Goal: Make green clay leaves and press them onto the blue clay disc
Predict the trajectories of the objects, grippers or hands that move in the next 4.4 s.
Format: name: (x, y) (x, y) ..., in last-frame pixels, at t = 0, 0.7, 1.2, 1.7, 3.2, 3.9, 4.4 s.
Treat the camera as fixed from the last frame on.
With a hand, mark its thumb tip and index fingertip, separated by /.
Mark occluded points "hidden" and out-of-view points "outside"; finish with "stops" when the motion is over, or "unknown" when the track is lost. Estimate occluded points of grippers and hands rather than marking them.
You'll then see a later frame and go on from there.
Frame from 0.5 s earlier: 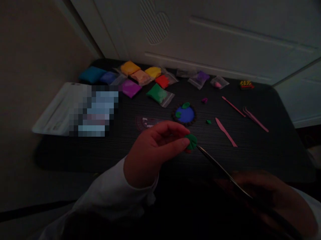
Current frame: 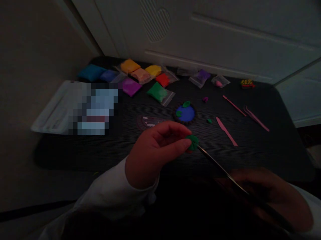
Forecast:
black-handled scissors: (238, 185) (238, 186) (238, 188) (237, 187) (236, 188) (235, 184) (253, 142)
right hand: (250, 220)/(229, 182) (247, 215)/(225, 184) (242, 214)/(225, 187) (241, 215)/(225, 185) (235, 210)/(222, 183) (237, 209)/(226, 183) (256, 154)/(256, 142)

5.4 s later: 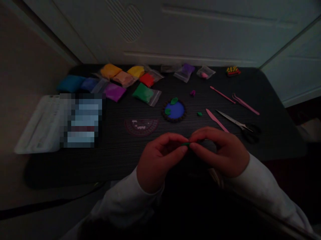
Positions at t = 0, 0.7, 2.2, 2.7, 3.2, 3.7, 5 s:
left hand: (189, 149)/(188, 142) (182, 144)/(181, 136) (185, 152)/(187, 145) (184, 154)/(187, 145) (185, 154)/(187, 143) (185, 155)/(185, 136) (185, 155)/(184, 136)
right hand: (194, 148)/(190, 146) (204, 126)/(202, 124) (195, 150)/(191, 147) (195, 151)/(191, 149) (194, 149)/(192, 149) (193, 147)/(191, 148) (189, 147)/(189, 149)

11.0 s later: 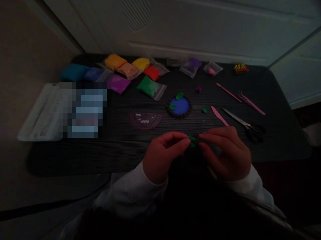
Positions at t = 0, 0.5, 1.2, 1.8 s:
green clay leaf: (193, 141) (192, 141) (192, 140) (184, 134)
left hand: (190, 142)/(189, 140) (190, 140)/(189, 138) (189, 140)/(189, 138) (185, 135)/(180, 132)
right hand: (201, 147)/(199, 138) (195, 151)/(196, 144) (199, 151)/(196, 142) (236, 101)/(237, 96)

